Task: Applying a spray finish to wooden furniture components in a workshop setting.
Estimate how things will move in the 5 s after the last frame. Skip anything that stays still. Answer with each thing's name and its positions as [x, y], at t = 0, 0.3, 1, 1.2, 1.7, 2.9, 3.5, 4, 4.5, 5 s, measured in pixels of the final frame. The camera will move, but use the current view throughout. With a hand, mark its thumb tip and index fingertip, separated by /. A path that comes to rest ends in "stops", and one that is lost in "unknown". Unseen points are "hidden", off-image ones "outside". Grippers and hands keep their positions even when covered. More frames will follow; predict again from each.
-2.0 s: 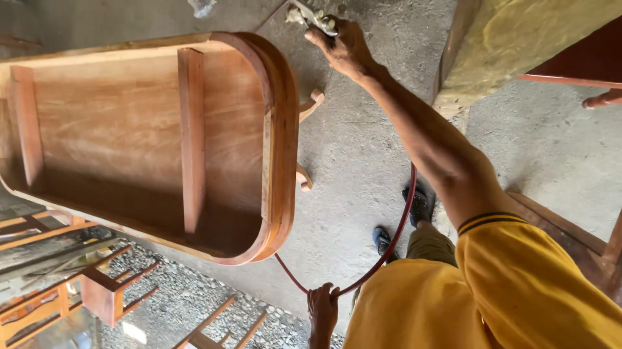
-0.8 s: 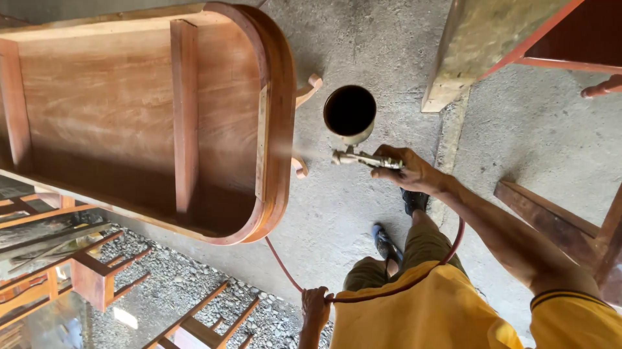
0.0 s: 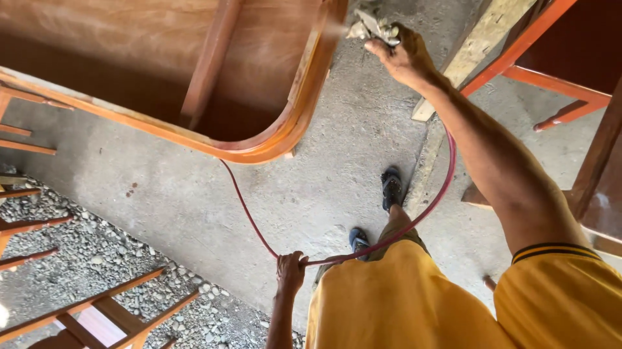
metal spray gun with cup: [373, 25] [342, 82] [377, 136] [357, 148] [247, 212] [90, 167] outside outside outside outside
red air hose: [326, 261] [319, 280] [291, 306] [268, 315] [187, 332] [77, 260] outside outside outside outside
left hand: [307, 257]/[302, 255] [297, 273]/[293, 269] [268, 298]/[265, 300] [243, 309]/[240, 309] [159, 330]/[161, 329] [57, 253]/[61, 250] outside outside outside outside
right hand: [368, 39]/[375, 35] [344, 104]/[352, 95] [371, 160]/[367, 163] [350, 170]/[351, 160] [236, 222]/[246, 214] [87, 175]/[91, 157] outside outside outside outside

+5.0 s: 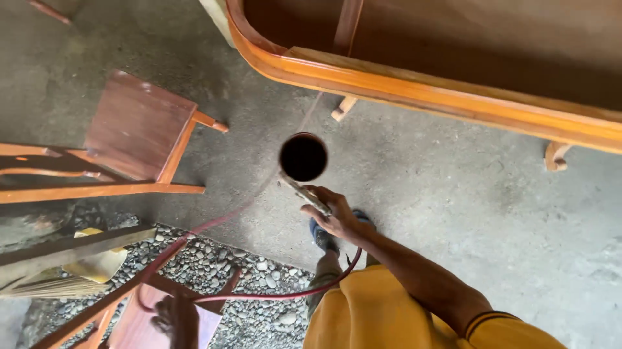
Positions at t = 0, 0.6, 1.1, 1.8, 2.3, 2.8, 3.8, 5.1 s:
metal spray gun with cup: [303, 190] [363, 172] [393, 114] [403, 113] [383, 125] [368, 139] [395, 114] [369, 115]
red air hose: [224, 298] [285, 244] [326, 193] [343, 203] [346, 202] [345, 204] [346, 203] [342, 208]
left hand: [188, 298]/[182, 298] [265, 226]/[265, 223] [316, 187]/[314, 188] [334, 203]/[332, 200] [339, 202]/[337, 198] [338, 203]/[336, 199] [338, 204]/[336, 198] [334, 206]/[334, 203]
right hand: [304, 206]/[302, 189] [358, 183]/[360, 176] [385, 123]/[388, 125] [395, 113]/[399, 113] [381, 132]/[386, 131] [368, 146]/[370, 143] [390, 119]/[397, 117] [366, 122]/[374, 119]

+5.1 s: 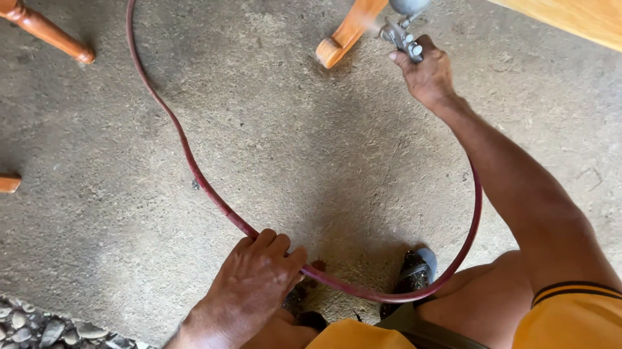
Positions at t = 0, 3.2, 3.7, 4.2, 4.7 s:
metal spray gun with cup: [402, 33] hidden hidden outside outside
red air hose: [326, 279] [414, 233] [439, 234] [463, 256] [466, 267]
left hand: [300, 272]/[299, 263] [391, 227]/[393, 212] [423, 228]/[417, 212] [443, 252]/[437, 234] [445, 264]/[435, 248]
right hand: [393, 52]/[410, 49] outside outside outside outside

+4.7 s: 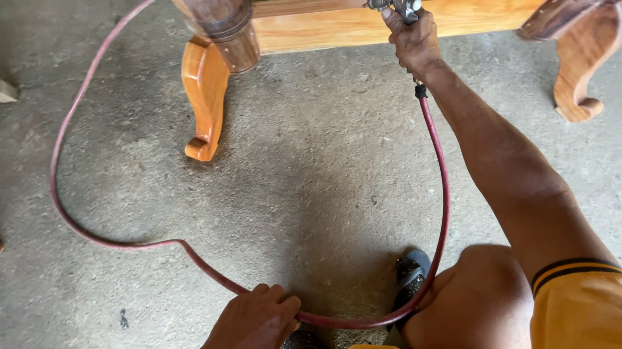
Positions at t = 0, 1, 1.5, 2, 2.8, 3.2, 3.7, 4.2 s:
metal spray gun with cup: [400, 6] [306, 64] [323, 65] [393, 64] [508, 63] [551, 63] [559, 70] [505, 68]
red air hose: [323, 321] [320, 333] [323, 331] [330, 316] [335, 299] [330, 299] [335, 299] [341, 298]
left hand: [297, 329]/[288, 314] [296, 341]/[284, 328] [295, 338]/[285, 327] [304, 321]/[295, 310] [309, 306]/[301, 290] [302, 303]/[293, 294] unknown
right hand: [383, 13]/[393, 26] [297, 82]/[300, 90] [311, 86]/[324, 87] [379, 80]/[390, 86] [492, 65]/[501, 76] [541, 50]/[550, 52] [548, 57]/[547, 69] [488, 76]/[497, 86]

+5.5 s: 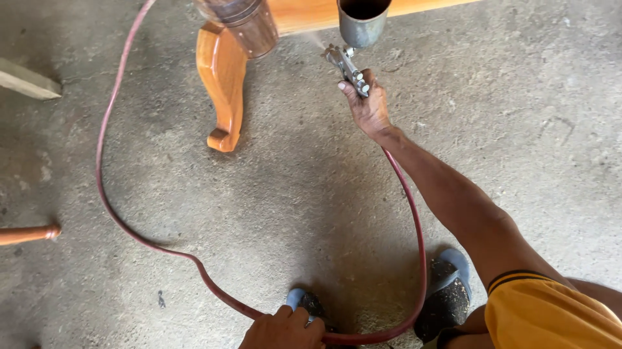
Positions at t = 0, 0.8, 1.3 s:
metal spray gun with cup: [348, 60] [329, 71] [385, 66]
left hand: outside/[308, 333] outside/[298, 342] [320, 342]/[307, 328]
right hand: [340, 83]/[356, 83] [318, 91]/[334, 94] [373, 85]/[387, 88]

